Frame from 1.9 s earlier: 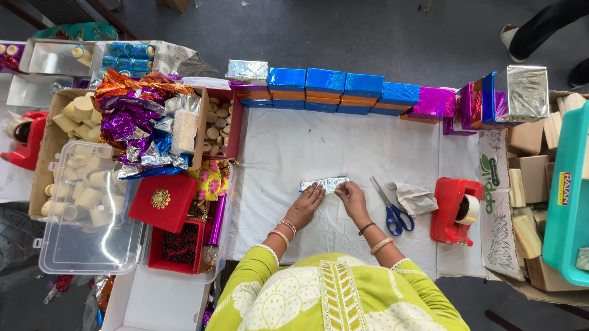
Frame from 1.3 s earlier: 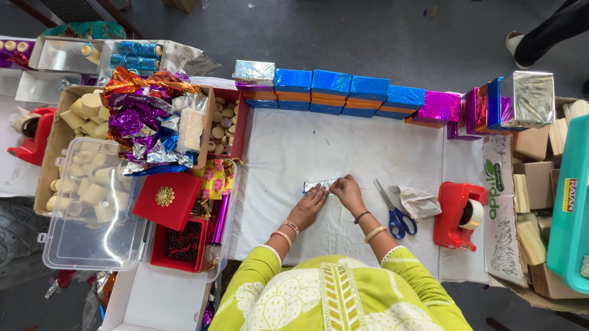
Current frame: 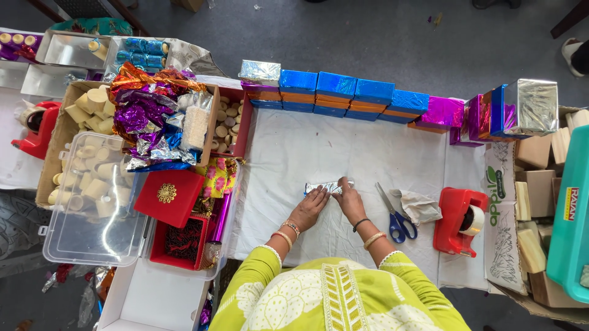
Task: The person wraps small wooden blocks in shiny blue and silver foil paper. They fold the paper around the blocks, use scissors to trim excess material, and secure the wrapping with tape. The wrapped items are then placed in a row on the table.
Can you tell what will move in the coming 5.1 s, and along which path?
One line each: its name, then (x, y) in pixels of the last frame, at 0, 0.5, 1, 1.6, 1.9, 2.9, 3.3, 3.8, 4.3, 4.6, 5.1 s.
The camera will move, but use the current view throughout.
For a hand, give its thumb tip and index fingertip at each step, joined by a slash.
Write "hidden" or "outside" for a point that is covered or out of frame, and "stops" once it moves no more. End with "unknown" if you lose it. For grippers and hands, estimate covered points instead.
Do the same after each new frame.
wooden block wrapped in silver and blue foil: (329, 187) (329, 187) (331, 188) (348, 191) stops
left hand: (317, 205)/(328, 192) (317, 206)/(328, 191) (317, 210)/(329, 192) (341, 207)/(333, 187) (343, 196)/(340, 174) (350, 181)/(348, 178) (347, 186)/(338, 174) (346, 186)/(345, 183) (341, 195)/(349, 185) (340, 197)/(348, 188) (338, 196)/(347, 189)
right hand: (333, 192)/(339, 186) (337, 192)/(337, 188) (341, 200)/(343, 189) (345, 194)/(353, 191) (348, 192)/(354, 178) (356, 186)/(363, 177) (351, 185)/(360, 173) (351, 186)/(358, 174) (352, 186)/(355, 176) (350, 184)/(349, 172) (348, 184)/(344, 173)

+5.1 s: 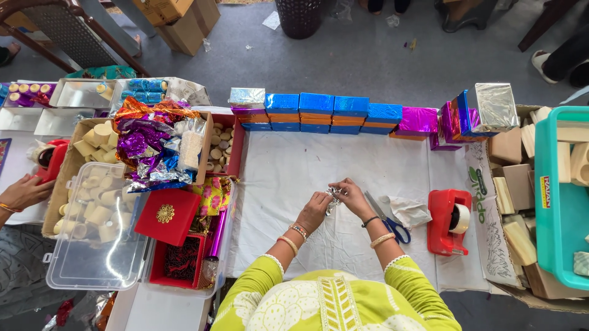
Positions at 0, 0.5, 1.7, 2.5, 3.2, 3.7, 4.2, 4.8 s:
left hand: (325, 206)/(332, 198) (325, 207)/(332, 198) (327, 207)/(334, 198) (335, 200)/(331, 192) (333, 196)/(331, 190) (332, 194)/(330, 188) (325, 197)/(324, 196) (327, 205)/(331, 198)
right hand: (334, 194)/(329, 184) (334, 194)/(331, 189) (336, 196)/(338, 183) (339, 197)/(343, 188) (339, 199)/(343, 189) (335, 199)/(338, 186) stops

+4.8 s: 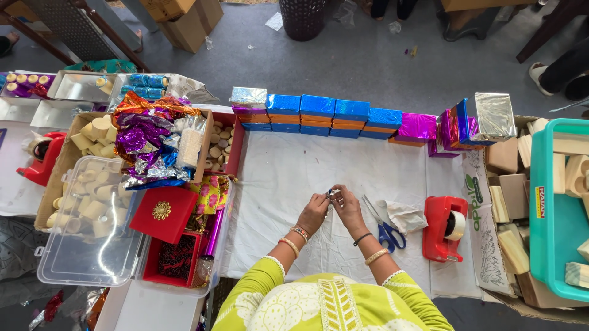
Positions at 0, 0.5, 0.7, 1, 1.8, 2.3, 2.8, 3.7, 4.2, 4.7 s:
right hand: (333, 200)/(333, 187) (333, 201)/(332, 185) (336, 195)/(333, 183) (331, 191)/(326, 185) (331, 193)/(328, 191) (333, 202)/(329, 194) (334, 204)/(331, 198) (449, 255)/(459, 250) (448, 252)/(454, 251) (455, 251)/(455, 252)

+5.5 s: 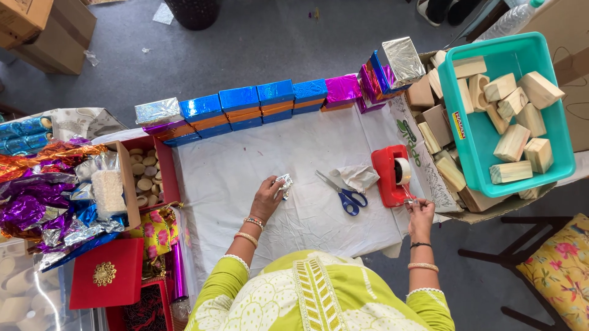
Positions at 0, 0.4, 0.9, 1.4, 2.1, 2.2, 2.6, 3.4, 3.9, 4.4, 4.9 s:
wooden block wrapped in silver and blue foil: (284, 183) (284, 183) (283, 184) (283, 184) (283, 183) (282, 183) (283, 182) (286, 182) (288, 179) (301, 182) (304, 181)
piece of clear tape: (409, 196) (408, 203) (408, 205) (397, 210) (284, 176) (283, 176) (282, 177) hidden hidden hidden hidden
left hand: (281, 191)/(283, 181) (280, 190)/(282, 180) (280, 192)/(281, 182) (281, 192)/(281, 183) (281, 190)/(281, 179) (281, 191)/(280, 178) (280, 190)/(279, 180) (281, 191)/(282, 179) (273, 183)/(268, 176) (290, 200)/(274, 184) (295, 181)/(297, 171)
right hand: (416, 199)/(421, 198) (411, 204)/(413, 204) (408, 201)/(411, 201) (396, 207)/(397, 205) (287, 178)/(288, 178) (286, 177)/(287, 178) (286, 179)/(287, 178) (288, 180)/(298, 168) (305, 187)/(309, 177) (302, 186)/(306, 170) (303, 186)/(300, 171)

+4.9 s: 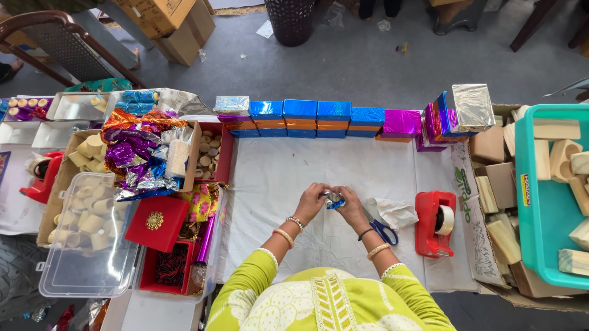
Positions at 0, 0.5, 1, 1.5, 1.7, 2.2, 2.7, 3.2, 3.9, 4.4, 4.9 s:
left hand: (325, 196)/(330, 188) (321, 198)/(330, 190) (329, 198)/(328, 182) (330, 197)/(329, 191) (330, 198)/(329, 192) (330, 197)/(327, 192) (330, 193)/(327, 192) (325, 186)/(322, 185) (328, 199)/(327, 196) stops
right hand: (331, 204)/(333, 189) (331, 199)/(333, 190) (333, 197)/(335, 188) (340, 195)/(340, 187) (346, 185)/(347, 181) (336, 197)/(338, 186) (336, 198)/(337, 187) (334, 198)/(335, 186) (334, 197)/(336, 183) (335, 194)/(336, 181) (335, 193)/(330, 185)

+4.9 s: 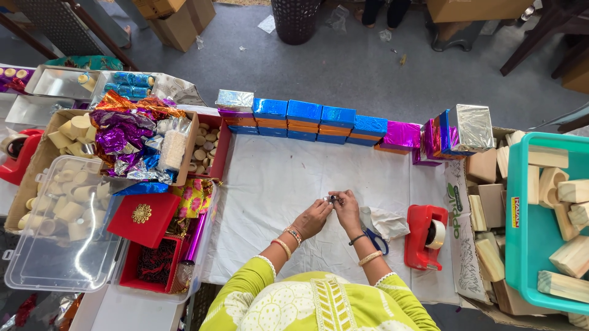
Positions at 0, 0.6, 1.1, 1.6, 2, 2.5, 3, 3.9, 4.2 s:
right hand: (335, 200)/(330, 192) (333, 199)/(329, 194) (335, 203)/(331, 195) (333, 208)/(331, 201) (334, 212)/(331, 205) (376, 239)/(376, 232) (432, 256)/(436, 258) (433, 260)/(435, 259) (431, 262)/(440, 265)

